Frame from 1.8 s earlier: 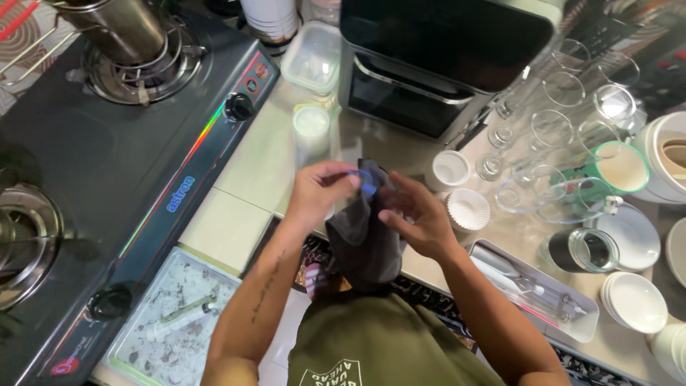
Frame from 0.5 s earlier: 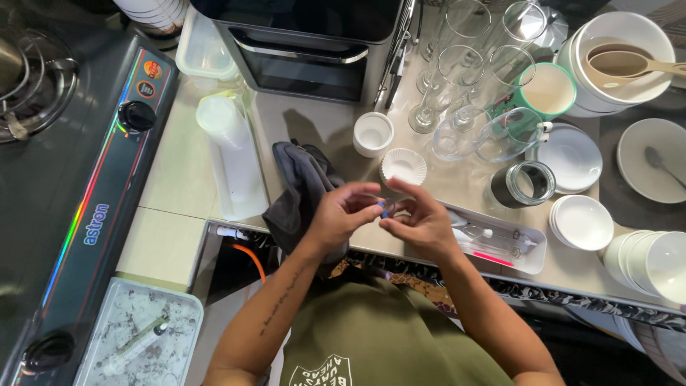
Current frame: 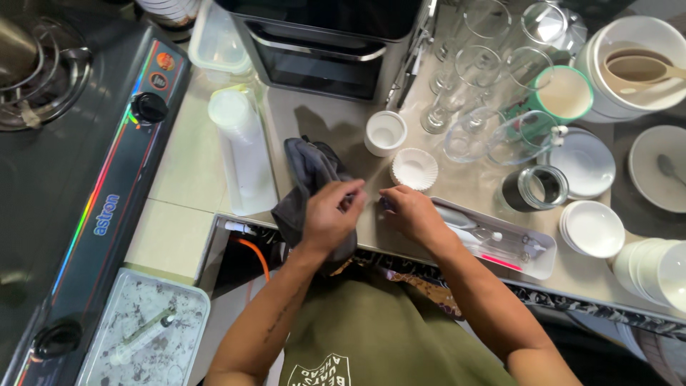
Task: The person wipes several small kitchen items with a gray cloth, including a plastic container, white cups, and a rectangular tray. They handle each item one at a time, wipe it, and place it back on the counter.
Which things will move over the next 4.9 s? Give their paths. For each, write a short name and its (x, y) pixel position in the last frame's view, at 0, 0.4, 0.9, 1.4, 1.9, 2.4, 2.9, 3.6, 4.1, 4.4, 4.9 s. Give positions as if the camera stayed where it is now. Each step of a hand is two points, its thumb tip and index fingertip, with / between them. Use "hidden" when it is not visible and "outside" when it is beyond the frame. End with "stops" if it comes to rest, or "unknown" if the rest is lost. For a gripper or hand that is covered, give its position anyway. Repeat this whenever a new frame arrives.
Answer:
gray cloth: (308, 193) (308, 193) (308, 193) (308, 193) (308, 193) (308, 193) (308, 193) (339, 203) (332, 216) (312, 270) (271, 348)
stack of translucent plastic cups: (234, 114) (234, 114) (248, 150) (251, 146) (233, 139) (192, 167) (239, 152) (404, 181) (367, 209) (348, 242) (327, 264)
left hand: (362, 196)/(359, 182) (252, 137)/(216, 108) (249, 174)/(227, 150) (255, 176)/(205, 117) (246, 165)/(191, 113) (214, 187)/(135, 151) (252, 177)/(180, 134) (348, 202)/(328, 200) (360, 252)/(349, 243) (310, 271)/(287, 231) (280, 348)/(282, 324)
right hand: (385, 215)/(379, 190) (326, 190)/(326, 166) (266, 167)/(259, 140) (272, 168)/(266, 140) (268, 162)/(259, 120) (254, 180)/(243, 135) (259, 180)/(255, 116) (417, 192)/(411, 151) (373, 221)/(365, 173) (351, 272)/(334, 211) (320, 296)/(332, 238)

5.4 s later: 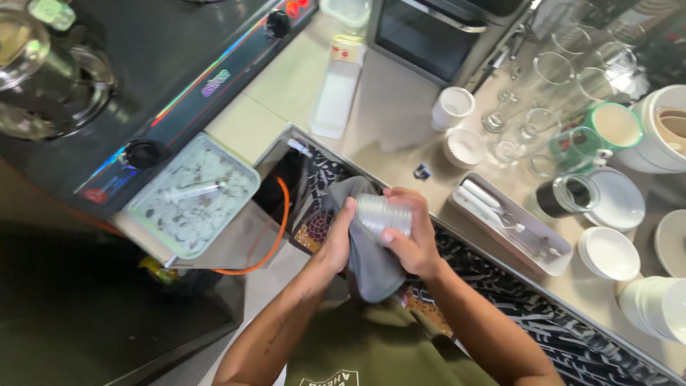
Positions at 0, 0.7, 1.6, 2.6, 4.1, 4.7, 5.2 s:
gray cloth: (368, 252) (387, 211) (424, 243) (470, 282) (427, 162) (376, 136) (398, 157)
stack of translucent plastic cups: (384, 216) (415, 211) (402, 215) (445, 230) (422, 102) stops
small yellow packet with red label: (346, 49) (346, 49) (346, 49) (346, 49) (346, 49) (355, 55) (396, 117)
left hand: (350, 202)/(378, 203) (426, 242)/(407, 204) (402, 239)/(370, 184) (468, 260)/(482, 218) (418, 75)/(417, 80) (345, 62)/(350, 44) (388, 117)/(393, 99)
right hand: (384, 234)/(394, 200) (426, 211)/(430, 193) (443, 219)/(436, 216) (476, 217)/(453, 222) (459, 142)/(449, 139) (411, 112)/(400, 112) (435, 129)/(421, 128)

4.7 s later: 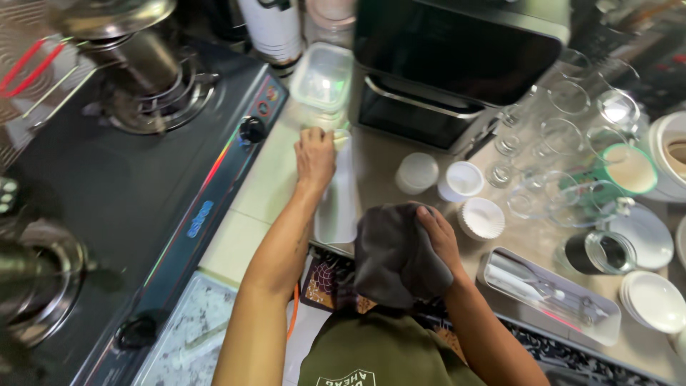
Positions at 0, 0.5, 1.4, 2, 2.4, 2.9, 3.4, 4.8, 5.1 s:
gray cloth: (397, 255) (428, 275) (435, 280) outside outside (375, 259) (331, 225) stops
long translucent rectangular tray: (337, 193) (337, 193) (348, 189) (662, 369) outside (577, 365) (558, 377) (580, 384) outside
small yellow packet with red label: (337, 135) (400, 197) (409, 203) stops
left hand: (330, 150)/(331, 132) (394, 205)/(394, 184) (332, 180)/(330, 176) outside/(617, 361) outside (383, 299)/(369, 265) (465, 294)/(448, 251) (579, 375)/outside outside/(552, 335)
right hand: (424, 210)/(409, 206) (456, 224)/(436, 219) (458, 255)/(448, 241) outside/(611, 379) outside outside/(533, 359) outside/(566, 379) outside outside/(604, 384)

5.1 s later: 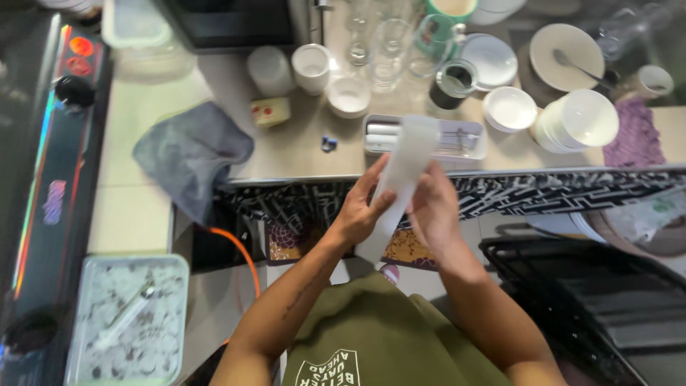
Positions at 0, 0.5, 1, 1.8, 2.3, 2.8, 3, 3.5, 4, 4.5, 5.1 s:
gray cloth: (193, 155) (193, 155) (193, 155) (320, 242) (406, 278) (377, 280) (352, 264) (358, 320) (363, 299) (333, 284) (354, 309)
long translucent rectangular tray: (398, 188) (281, 179) (164, 243) (288, 228) (381, 234) (345, 247) (319, 251) (332, 264) (340, 283) (313, 284) (333, 287)
left hand: (394, 197)/(385, 156) (274, 167)/(224, 140) (165, 262)/(155, 231) (281, 242)/(275, 203) (385, 258)/(358, 227) (316, 255)/(326, 241) (323, 258)/(298, 232) (344, 327)/(316, 284) (340, 341)/(331, 312) (292, 279)/(292, 264) (338, 338)/(316, 295)
right hand: (426, 178)/(411, 164) (303, 180)/(301, 195) (210, 162)/(220, 184) (301, 227)/(283, 198) (402, 216)/(373, 211) (371, 274)/(358, 261) (347, 300)/(336, 285) (350, 261)/(324, 259) (378, 246)/(338, 249) (329, 318)/(319, 301) (340, 265)/(321, 249)

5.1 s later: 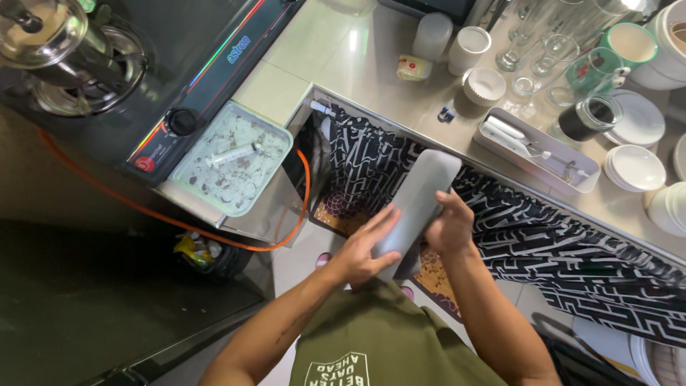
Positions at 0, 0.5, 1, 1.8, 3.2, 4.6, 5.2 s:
gray cloth: (416, 249) (454, 203) (496, 207) (436, 229) (417, 224) (419, 225) (400, 250)
long translucent rectangular tray: (416, 212) (381, 170) (384, 159) (436, 204) (381, 182) (378, 217) (403, 180)
left hand: (396, 257)/(397, 212) (345, 199)/(359, 163) (345, 188)/(380, 175) (402, 259)/(415, 210) (391, 210)/(371, 182) (374, 211)/(379, 207) (397, 227)/(387, 185)
right hand: (436, 196)/(421, 180) (497, 190)/(473, 174) (500, 215)/(466, 194) (437, 205)/(435, 200) (397, 260)/(389, 237) (385, 268)/(385, 253) (413, 219)/(398, 211)

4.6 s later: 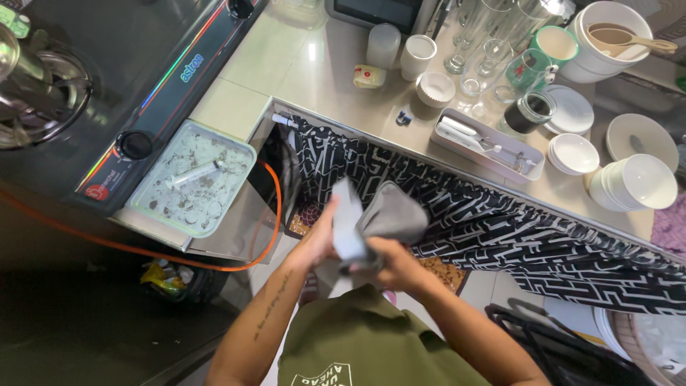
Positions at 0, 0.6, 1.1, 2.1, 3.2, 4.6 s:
gray cloth: (386, 223) (371, 250) (412, 188) (414, 201) (386, 225) (214, 95)
long translucent rectangular tray: (347, 220) (367, 181) (343, 188) (368, 226) (312, 109) (308, 65)
left hand: (343, 214)/(349, 210) (365, 227)/(352, 187) (311, 203)/(332, 180) (357, 262)/(371, 209) (301, 121)/(300, 119) (205, 110)/(175, 92)
right hand: (357, 268)/(356, 254) (380, 218)/(366, 212) (469, 174)/(431, 158) (403, 169)/(411, 151) (384, 204)/(394, 191) (277, 124)/(277, 102)

